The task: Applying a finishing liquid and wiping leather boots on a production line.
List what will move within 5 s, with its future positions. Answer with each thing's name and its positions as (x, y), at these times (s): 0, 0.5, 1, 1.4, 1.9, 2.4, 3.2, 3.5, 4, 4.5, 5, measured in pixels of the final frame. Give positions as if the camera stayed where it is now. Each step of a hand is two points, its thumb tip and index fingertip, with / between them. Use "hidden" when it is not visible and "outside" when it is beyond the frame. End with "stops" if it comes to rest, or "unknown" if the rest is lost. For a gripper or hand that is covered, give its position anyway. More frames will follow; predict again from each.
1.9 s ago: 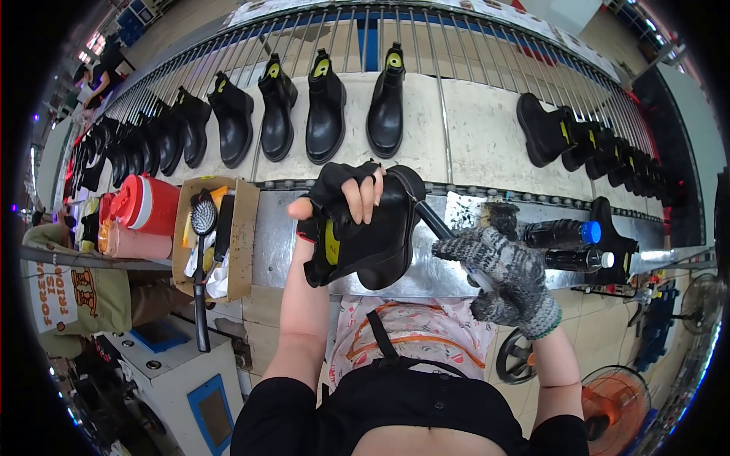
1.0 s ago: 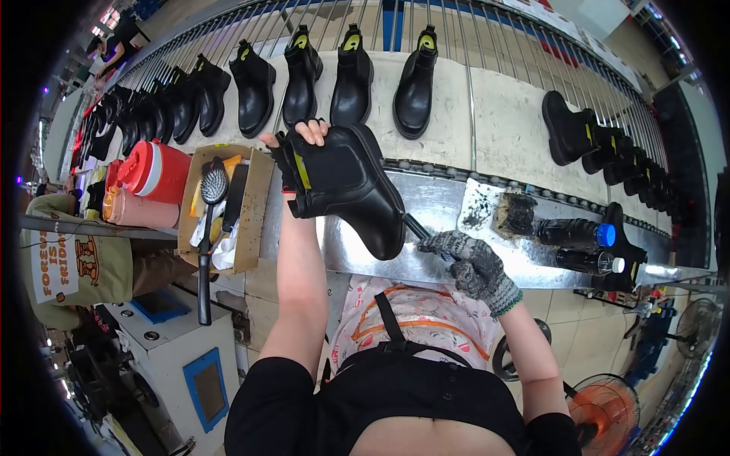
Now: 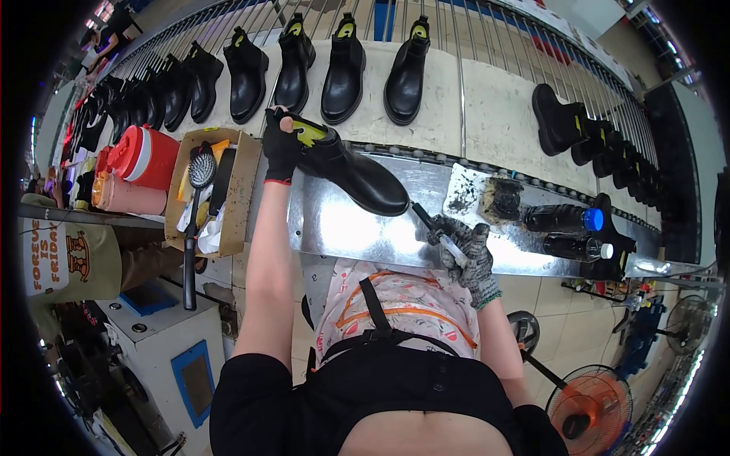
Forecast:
black leather ankle boot: (346, 169) (359, 189) (383, 211) (390, 213) (377, 216) (386, 212) (377, 206) (438, 138) (512, 91) stops
black leather ankle boot: (406, 74) (406, 74) (406, 74) (406, 74) (406, 74) (406, 74) (406, 74) (406, 74) (406, 74) (419, 69) (386, 163)
slim black applicator brush: (438, 234) (453, 221) (447, 222) (437, 233) (437, 259) (455, 283) (508, 246) (499, 244) (489, 240) stops
left hand: (284, 116)/(287, 111) (332, 176)/(292, 160) (370, 239)/(331, 213) (373, 263)/(346, 234) (363, 276)/(356, 247) (381, 264)/(379, 242) (350, 255)/(369, 239) (413, 185)/(416, 154) (522, 109)/(505, 82) (425, 96)/(400, 68) (388, 212)/(368, 174)
right hand: (465, 223)/(438, 224) (489, 208)/(453, 210) (454, 230)/(446, 212) (440, 251)/(435, 225) (439, 276)/(432, 248) (470, 313)/(457, 292) (506, 260)/(512, 247) (483, 248)/(495, 240) (479, 245)/(478, 241) (469, 250)/(473, 245) (486, 246)/(484, 236)

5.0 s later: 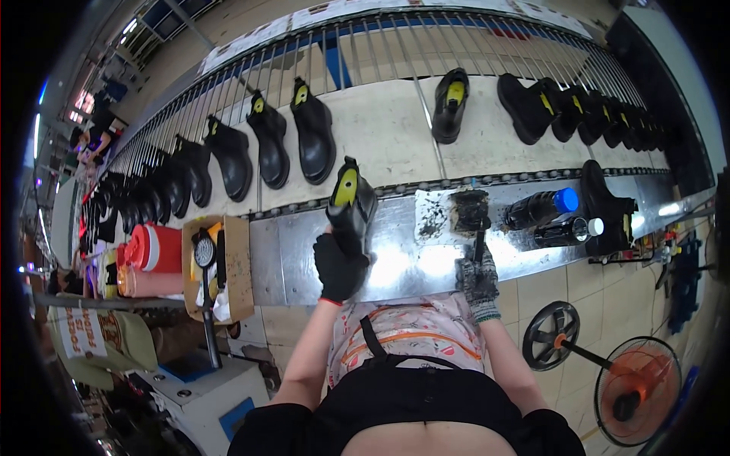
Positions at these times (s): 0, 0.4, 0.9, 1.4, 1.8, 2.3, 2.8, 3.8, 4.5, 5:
black leather ankle boot: (351, 211) (349, 245) (331, 254) (329, 256) (328, 254) (330, 257) (315, 248) (315, 238) (338, 226) (336, 243)
slim black applicator brush: (478, 253) (484, 250) (484, 260) (442, 245) (412, 248) (409, 248) (377, 253) (403, 279) (429, 268) (436, 262)
left hand: (366, 254)/(337, 225) (333, 173)/(353, 180) (273, 203)/(308, 249) (281, 212)/(322, 257) (278, 210)/(321, 257) (277, 212)/(320, 258) (256, 199)/(287, 237) (247, 194)/(271, 212) (281, 182)/(290, 179) (293, 224)/(274, 216)
right hand: (475, 258)/(470, 249) (480, 266)/(491, 243) (482, 268)/(494, 248) (453, 288)/(446, 238) (442, 278)/(402, 251) (435, 277)/(401, 250) (390, 276)/(378, 253) (406, 287)/(397, 274) (471, 243)/(425, 257) (477, 240)/(435, 251)

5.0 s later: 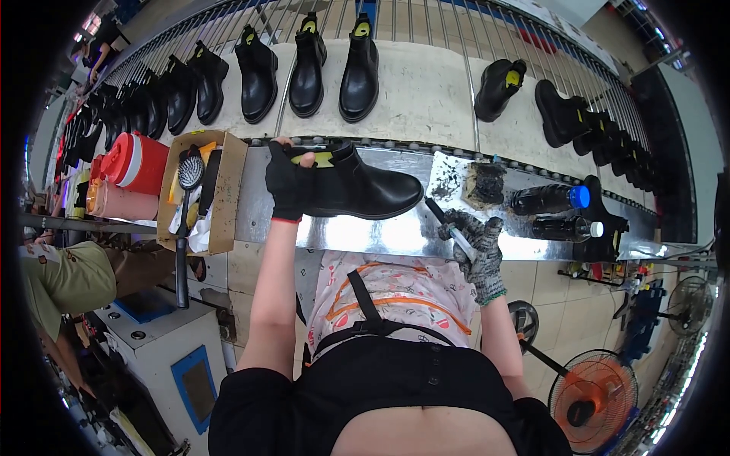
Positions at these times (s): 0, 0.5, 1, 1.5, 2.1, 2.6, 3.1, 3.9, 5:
black leather ankle boot: (356, 185) (376, 209) (389, 215) (394, 210) (402, 188) (451, 85) (473, 85) stops
black leather ankle boot: (603, 221) (603, 221) (603, 221) (603, 221) (603, 221) (603, 221) (603, 221) (579, 310) (344, 199)
slim black applicator brush: (451, 228) (447, 233) (446, 251) (463, 275) (491, 277) (452, 242) (450, 216) stops
left hand: (315, 152)/(289, 142) (353, 226)/(312, 197) (378, 251)/(369, 214) (384, 237)/(380, 218) (377, 201)/(383, 190) (454, 82)/(446, 77) (409, 132)/(409, 121) (364, 209)/(362, 200) (336, 164)/(348, 151)
right hand: (499, 214)/(452, 217) (491, 218)/(446, 221) (469, 249)/(445, 239) (469, 292)/(461, 273) (504, 289)/(489, 270) (448, 259)/(446, 252) (561, 278)/(566, 266) (591, 316)/(590, 323) (448, 237)/(452, 220)

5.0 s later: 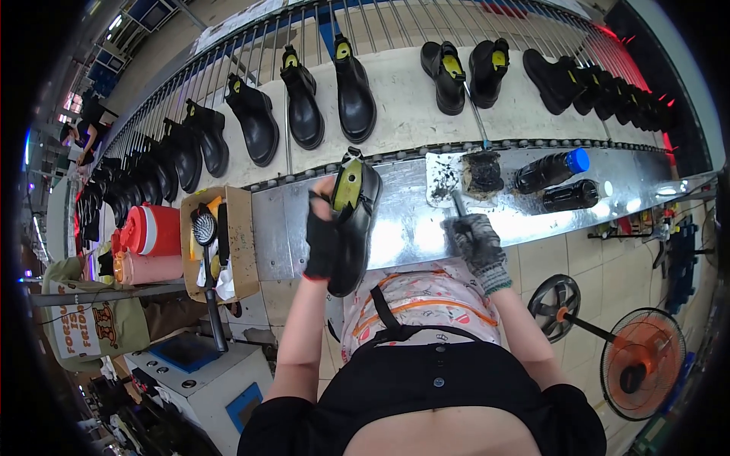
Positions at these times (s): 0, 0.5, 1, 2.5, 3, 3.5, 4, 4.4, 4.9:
black leather ankle boot: (351, 222) (351, 222) (352, 215) (325, 209) (319, 207) stops
slim black applicator brush: (461, 214) (497, 240) (489, 221) (385, 222) (390, 232) (486, 224) (480, 225) (387, 236) (380, 235)
left hand: (333, 193)/(343, 177) (321, 140)/(346, 186) (275, 174)/(321, 223) (240, 167)/(279, 198) (233, 169)/(268, 189) (232, 177)/(257, 197) (228, 183)/(254, 201) (229, 180)/(258, 197) (228, 178)/(260, 195)
right hand: (461, 235)/(461, 217) (499, 242)/(506, 219) (494, 230)/(493, 212) (394, 267)/(383, 226) (408, 249)/(389, 234) (488, 225)/(497, 202) (487, 229)/(488, 215) (403, 257)/(380, 230) (395, 254)/(371, 226)

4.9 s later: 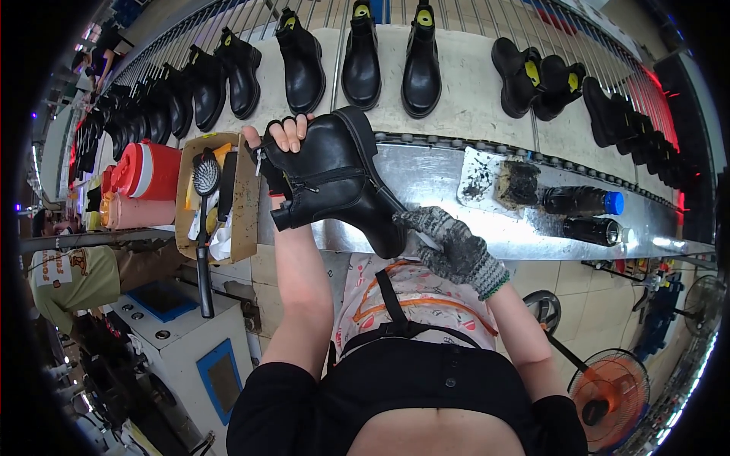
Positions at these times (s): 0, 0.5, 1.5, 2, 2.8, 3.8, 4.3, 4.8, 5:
black leather ankle boot: (339, 179) (342, 177) (364, 192) (390, 216) (413, 217) (373, 197) (410, 190) (428, 192) (434, 193)
slim black applicator brush: (411, 225) (445, 242) (471, 231) (466, 233) (489, 288) (487, 222) hidden hidden hidden
left hand: (246, 126)/(282, 153) (248, 122)/(285, 139) (306, 186)/(273, 168) (364, 251)/(326, 227) (403, 255)/(401, 237) (386, 235)/(357, 208) (437, 269)/(434, 219) (233, 221)/(226, 204) (228, 226)/(224, 217)
right hand: (421, 248)/(403, 214) (460, 239)/(440, 239) (518, 215)/(470, 217) (510, 219)/(462, 223) (491, 310)/(486, 289) (489, 247)/(492, 225) (446, 219)/(456, 191) (461, 216)/(463, 195) (467, 216)/(468, 190)

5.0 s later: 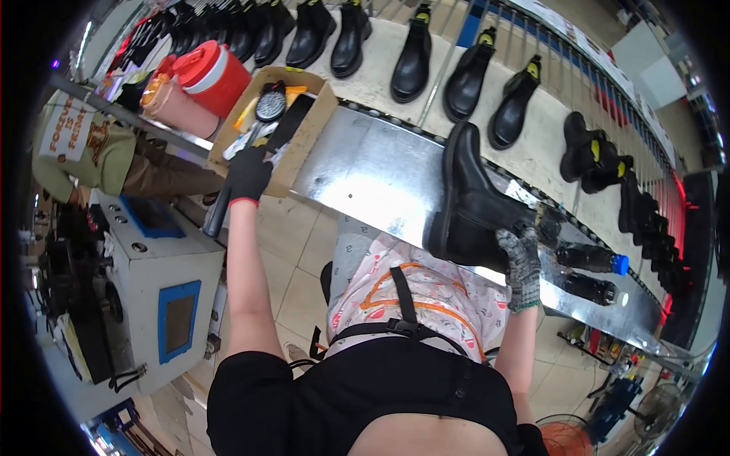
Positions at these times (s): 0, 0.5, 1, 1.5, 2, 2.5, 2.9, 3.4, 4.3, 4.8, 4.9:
black leather ankle boot: (477, 205) (474, 203) (474, 207) (474, 206) (475, 205) (473, 205) (476, 207) (475, 209) (560, 129) stops
black leather ankle boot: (513, 105) (513, 105) (513, 105) (513, 105) (513, 105) (513, 105) (513, 105) (513, 105) (513, 105) (535, 115) (541, 123)
white wiping cloth: (265, 162) (324, 142) (416, 158) (431, 149) (436, 157) (435, 174) (264, 120) (247, 151) (251, 156) stops
left hand: (265, 162)/(265, 153) (359, 150)/(355, 148) (440, 181)/(444, 176) (441, 184)/(442, 182) (442, 195)/(447, 193) (436, 202)/(435, 202) (242, 135)/(241, 128) (276, 159)/(269, 172) (511, 126)/(503, 95) (533, 111)/(516, 96) (528, 113)/(512, 101)

